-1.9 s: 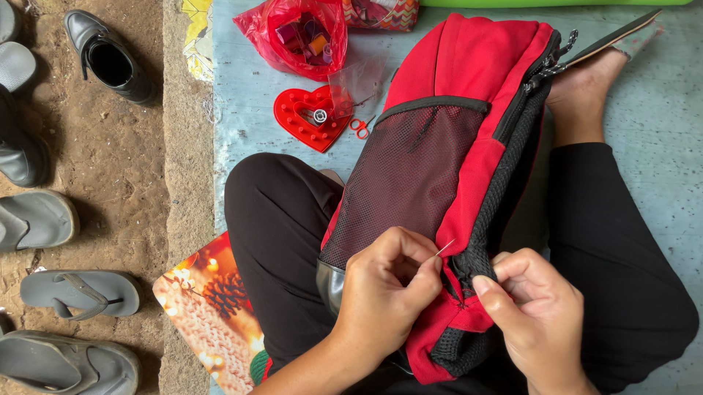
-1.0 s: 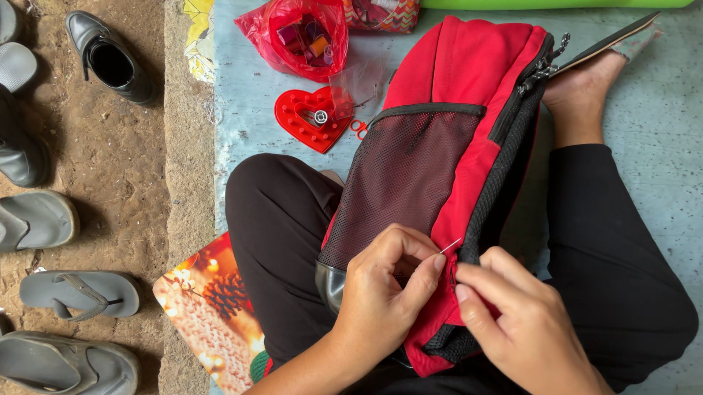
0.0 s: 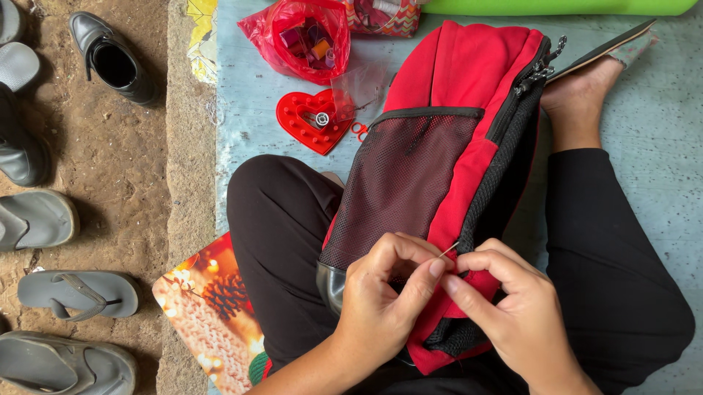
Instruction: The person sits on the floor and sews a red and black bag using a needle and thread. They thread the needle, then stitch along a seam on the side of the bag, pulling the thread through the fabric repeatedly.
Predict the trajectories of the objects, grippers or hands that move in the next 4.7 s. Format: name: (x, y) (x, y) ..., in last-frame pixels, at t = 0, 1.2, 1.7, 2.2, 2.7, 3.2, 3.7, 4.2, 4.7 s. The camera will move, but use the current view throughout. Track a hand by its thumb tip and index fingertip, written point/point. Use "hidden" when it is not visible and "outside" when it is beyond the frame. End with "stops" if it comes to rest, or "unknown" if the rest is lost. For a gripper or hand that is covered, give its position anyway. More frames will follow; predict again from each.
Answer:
sewing needle with black thread: (448, 250) hidden (466, 240) hidden hidden hidden (466, 249) hidden hidden
left hand: (438, 261)/(432, 261) (456, 290)/(447, 291) (447, 250)/(460, 240) (447, 254)/(461, 240) (443, 256)/(461, 241) (448, 260)/(460, 243) (451, 247)/(458, 247) (453, 250)/(462, 242) (453, 264)/(464, 244)
right hand: (451, 280)/(457, 270) (480, 280)/(478, 281) (472, 276)/(480, 277) (467, 278)/(485, 286) (467, 279)/(486, 287) (465, 280)/(487, 288) (492, 266)/(483, 278) stops

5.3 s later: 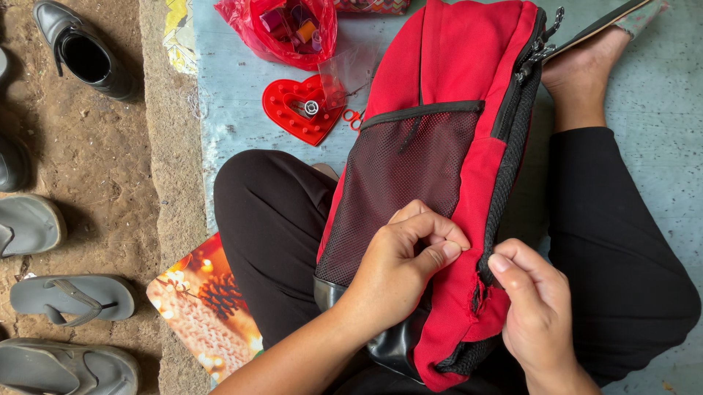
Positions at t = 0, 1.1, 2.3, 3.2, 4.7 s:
red and black backpack: (437, 189) (436, 188) (430, 195) (431, 201) (431, 201)
sewing needle with black thread: (468, 249) (469, 245) hidden hidden (205, 139)
left hand: (457, 247)/(462, 248) (448, 249)/(458, 240) (493, 276)/(501, 247) (368, 191)/(373, 193) (206, 145)/(218, 151)
right hand: (497, 261)/(489, 274) (492, 261)/(482, 269) (474, 269)/(471, 266) (487, 273)/(480, 268) (583, 255)/(561, 261)

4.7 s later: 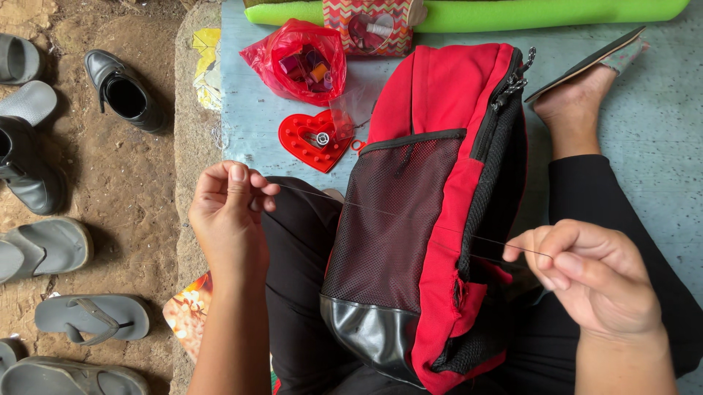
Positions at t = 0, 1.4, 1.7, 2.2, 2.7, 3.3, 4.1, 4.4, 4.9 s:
red and black backpack: (426, 215) (426, 215) (426, 215) (426, 215) (426, 215) (426, 215) (426, 215) (426, 215) (429, 201)
sewing needle with black thread: (234, 160) hidden hidden (473, 251) (466, 243) (439, 239) stops
left hand: (235, 165)/(244, 171) (254, 170)/(255, 169) (380, 208)/(384, 208) (467, 261)/(457, 254) (464, 253)/(459, 252) (429, 244)/(434, 237) (427, 242)/(431, 233) (429, 241)/(436, 232) (433, 241)/(436, 233)
right hand: (566, 260)/(547, 266) (595, 253)/(573, 258) (621, 226)/(605, 232) (617, 215)/(604, 228) (618, 217)/(602, 217) (521, 117)/(511, 120) (486, 166)/(492, 140) (474, 247)/(482, 240) (455, 265)/(464, 270)

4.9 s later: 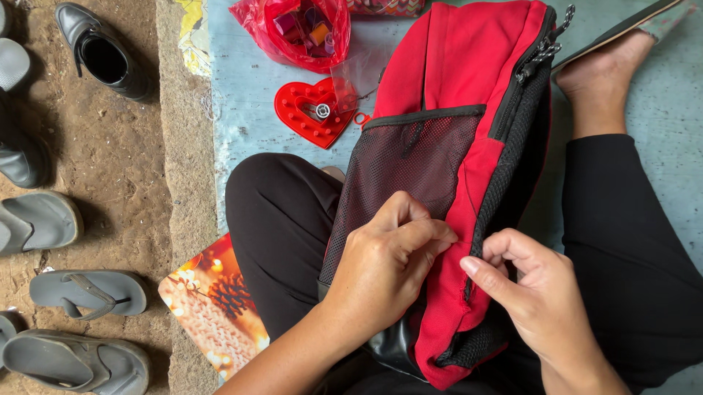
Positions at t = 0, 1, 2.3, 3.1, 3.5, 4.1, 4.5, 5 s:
sewing needle with black thread: (459, 241) (471, 251) (472, 254) (475, 253) (472, 249) (465, 249) (467, 248) (466, 243)
left hand: (446, 244)/(450, 235) (455, 253)/(460, 242) (459, 256)/(462, 250) (465, 257)/(469, 249) (459, 253)/(461, 244) (452, 252)/(454, 247) (453, 250)/(457, 247) (452, 244)/(454, 227)
right hand: (467, 264)/(476, 269) (496, 272)/(497, 270) (495, 274)/(493, 272) (493, 270)/(483, 270) (494, 270)/(487, 269) (491, 265)/(482, 266) (492, 261)/(481, 267) (485, 263)/(494, 244)

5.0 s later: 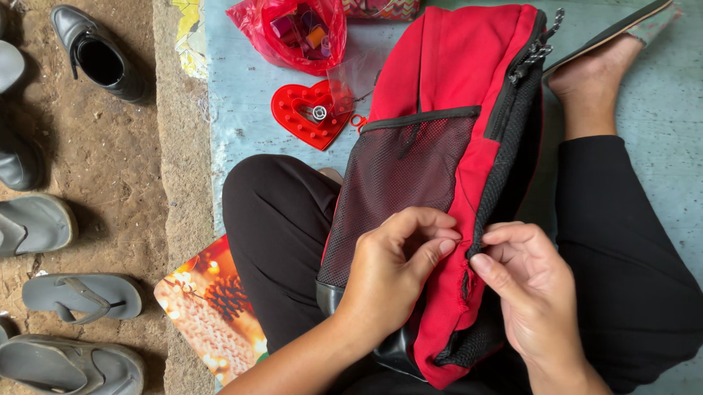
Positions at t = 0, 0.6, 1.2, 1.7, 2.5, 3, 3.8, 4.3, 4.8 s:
red and black backpack: (433, 190) (429, 191) (428, 196) (431, 200) (429, 206) stops
sewing needle with black thread: (462, 241) (459, 243) (469, 246) (496, 247) (543, 239) (417, 199) (231, 140) (217, 147) (219, 180)
left hand: (448, 243)/(451, 226) (450, 246)/(445, 240) (457, 251)/(440, 242) (448, 248)/(441, 231) (526, 248)/(535, 235) (372, 193)/(380, 196) (248, 163)/(258, 163) (225, 158)/(231, 159) (227, 153)/(232, 157)
right hand: (481, 262)/(490, 243) (482, 256)/(480, 237) (488, 248)/(486, 238) (516, 246)/(511, 244) (570, 232)/(570, 224) (538, 281)/(519, 279) (581, 290)/(561, 294) (576, 283)/(555, 288) (574, 289)/(547, 284)

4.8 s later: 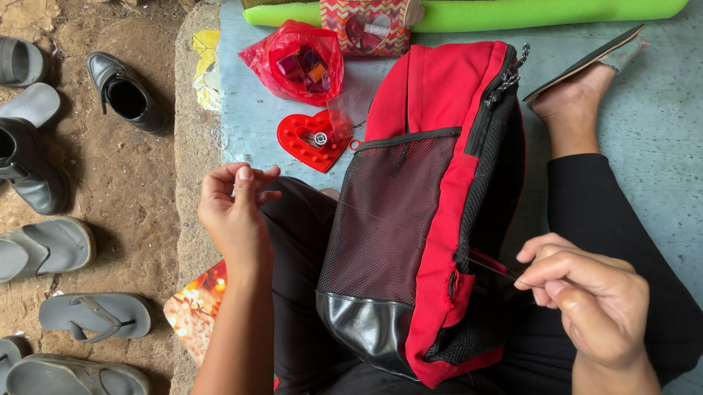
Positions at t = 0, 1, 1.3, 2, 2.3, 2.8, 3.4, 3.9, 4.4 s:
sewing needle with black thread: (234, 189) (438, 240) (446, 239) (442, 243) stops
left hand: (243, 166)/(246, 169) (425, 249)/(428, 241) (427, 250)/(430, 240) (422, 252)/(426, 241) (423, 254)/(428, 241) (429, 252)/(429, 240) (425, 251)/(430, 234) (419, 249)/(425, 235) (418, 252)/(424, 238)
right hand: (554, 289)/(529, 284) (472, 255)/(470, 234) (468, 252)/(468, 236) (472, 256)/(476, 239) (470, 256)/(472, 239) (466, 252)/(471, 235) (472, 251)/(474, 235) stops

